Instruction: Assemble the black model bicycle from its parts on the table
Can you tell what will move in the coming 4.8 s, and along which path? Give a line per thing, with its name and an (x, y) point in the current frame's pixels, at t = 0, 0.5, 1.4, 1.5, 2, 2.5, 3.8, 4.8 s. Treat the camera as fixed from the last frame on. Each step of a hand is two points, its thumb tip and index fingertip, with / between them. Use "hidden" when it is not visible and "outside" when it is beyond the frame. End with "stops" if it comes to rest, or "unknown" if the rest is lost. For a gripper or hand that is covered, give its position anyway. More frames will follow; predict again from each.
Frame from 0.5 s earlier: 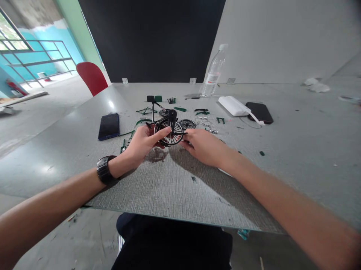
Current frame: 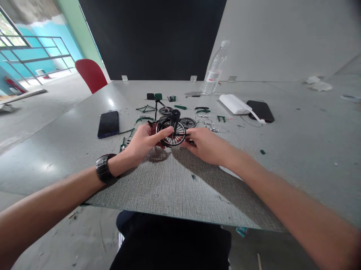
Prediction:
black model bicycle frame with rear wheel: (170, 126) (172, 129) (179, 143) (180, 144) (186, 159) (186, 158) (181, 144) (177, 138)
small black screwdriver: (188, 136) (191, 141) (193, 142) (193, 142) (194, 142) (195, 140) (200, 130) (207, 129)
left hand: (175, 127)/(171, 140) (176, 130)/(168, 146) (184, 154)/(172, 151) (184, 159)/(172, 153) (186, 175)/(166, 167) (187, 175)/(172, 168) (184, 155)/(173, 154) (181, 146)/(171, 143)
right hand: (181, 142)/(183, 146) (182, 143)/(181, 146) (187, 146)/(188, 151) (187, 147)/(183, 150) (182, 145)/(180, 147) (184, 140)/(184, 144) (190, 128)/(186, 129) (194, 123)/(186, 121)

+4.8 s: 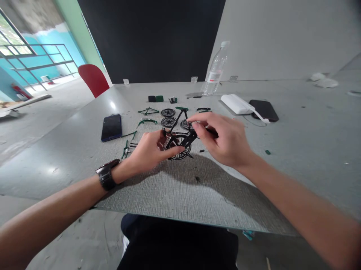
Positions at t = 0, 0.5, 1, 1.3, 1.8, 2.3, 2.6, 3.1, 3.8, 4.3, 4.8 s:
black model bicycle frame with rear wheel: (179, 140) (178, 142) (179, 147) (179, 148) (181, 150) (181, 150) (181, 152) stops
small black screwdriver: (209, 130) (204, 137) (202, 138) (202, 140) stops
left hand: (184, 148)/(173, 145) (184, 149)/(169, 148) (185, 156)/(171, 152) (185, 158)/(168, 154) (184, 166)/(170, 157) (183, 167)/(169, 158) (183, 167)/(169, 158) (183, 167)/(168, 158) (183, 172)/(171, 158) (184, 170)/(172, 159) (182, 168)/(172, 158)
right hand: (197, 125)/(188, 123) (191, 134)/(184, 132) (190, 136)/(184, 135) (187, 138)/(184, 139) (187, 140)/(189, 143) (187, 141)/(187, 143) (187, 141)/(187, 144) (187, 140)/(187, 144) (186, 140)/(189, 145) stops

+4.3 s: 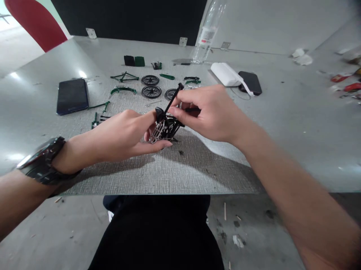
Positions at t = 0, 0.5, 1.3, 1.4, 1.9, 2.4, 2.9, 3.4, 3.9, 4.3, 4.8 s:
black model bicycle frame with rear wheel: (168, 124) (168, 124) (168, 124) (168, 125) (167, 124) (167, 124) (168, 122) (172, 122) (162, 119) (163, 121) (164, 123)
small black screwdriver: (191, 110) (192, 111) (193, 109) (193, 110) (193, 111) (194, 111) (198, 108) (215, 91) (196, 108) (196, 101) (190, 108)
left hand: (168, 144)/(155, 133) (167, 142)/(154, 132) (167, 144)/(153, 133) (166, 145)/(152, 133) (164, 145)/(152, 130) (164, 145)/(155, 127) (163, 139)/(149, 130) (164, 138)/(154, 128) (163, 128)/(159, 114) stops
right hand: (173, 109)/(175, 116) (171, 111)/(174, 117) (171, 113)/(171, 117) (171, 112)/(171, 116) (172, 113)/(172, 116) (174, 113)/(170, 115) (176, 106)/(172, 113) (185, 95)/(187, 98) (178, 118)/(183, 119) (189, 104)/(186, 107) (179, 111)/(177, 113)

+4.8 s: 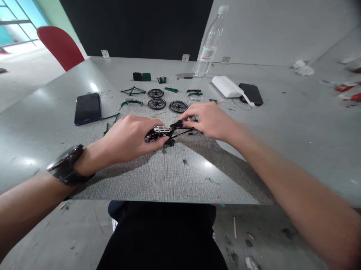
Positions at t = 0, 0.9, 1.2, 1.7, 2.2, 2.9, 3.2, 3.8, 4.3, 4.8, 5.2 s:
black model bicycle frame with rear wheel: (168, 133) (154, 112) (158, 113) (160, 118) (160, 116) (161, 116) (161, 111) (164, 123) (158, 122) (170, 119) (166, 123)
left hand: (167, 139)/(163, 126) (156, 105)/(153, 113) (159, 103)/(158, 114) (157, 104)/(157, 116) (154, 101)/(156, 113) (158, 100)/(160, 116) (154, 97)/(156, 113) (160, 100)/(170, 119) (155, 98)/(162, 109) (160, 123)/(168, 123) (164, 139)/(169, 118)
right hand: (181, 122)/(180, 123) (196, 124)/(201, 126) (198, 128)/(205, 129) (173, 133)/(175, 129) (176, 128)/(179, 129) (169, 119)/(178, 136) (178, 110)/(177, 132) (190, 98)/(183, 120) (171, 116)/(186, 137) (192, 95)/(177, 107) (174, 115)/(171, 109)

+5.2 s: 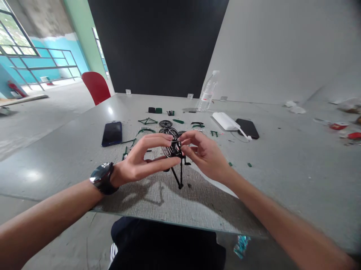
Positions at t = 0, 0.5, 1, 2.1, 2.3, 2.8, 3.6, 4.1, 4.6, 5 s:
black model bicycle frame with rear wheel: (175, 152) (175, 153) (175, 150) (174, 150) (174, 152) (172, 157) (170, 149) (164, 147) (154, 151) (155, 152)
left hand: (172, 164)/(178, 151) (174, 162)/(179, 159) (171, 164)/(181, 154) (164, 152)/(180, 151) (165, 151)/(178, 145) (167, 138)/(174, 144) (166, 133)/(159, 137) (164, 134)/(164, 138) (158, 123)/(159, 145) (156, 123)/(157, 143)
right hand: (180, 147)/(178, 142) (180, 147)/(178, 142) (181, 147)/(180, 141) (179, 150)/(179, 144) (179, 150)/(179, 146) (177, 155)/(181, 160) (177, 153)/(178, 151) (171, 156)/(172, 152) (162, 162)/(162, 159) (163, 160)/(166, 161)

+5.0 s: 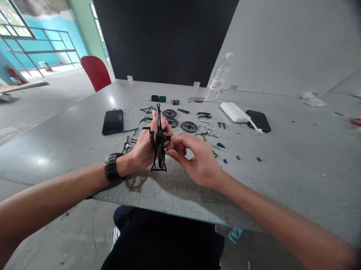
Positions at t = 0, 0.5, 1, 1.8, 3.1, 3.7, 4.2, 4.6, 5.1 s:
black model bicycle frame with rear wheel: (159, 142) (159, 143) (162, 141) (160, 140) (177, 145) (178, 151) (175, 145) (170, 140) (176, 145)
left hand: (161, 109)/(162, 132) (169, 116)/(168, 133) (174, 122)/(169, 132) (175, 126)/(169, 134) (186, 136)/(181, 140) (180, 131)/(176, 142) (174, 124)/(173, 136) (169, 119)/(170, 132) (173, 124)/(172, 136)
right hand: (168, 151)/(170, 153) (171, 153)/(168, 151) (175, 146)/(172, 148) (173, 149)/(170, 148) (191, 138)/(189, 139) (192, 137)/(193, 140) (183, 148)/(189, 146) (193, 138)/(189, 136) (196, 135)/(193, 136)

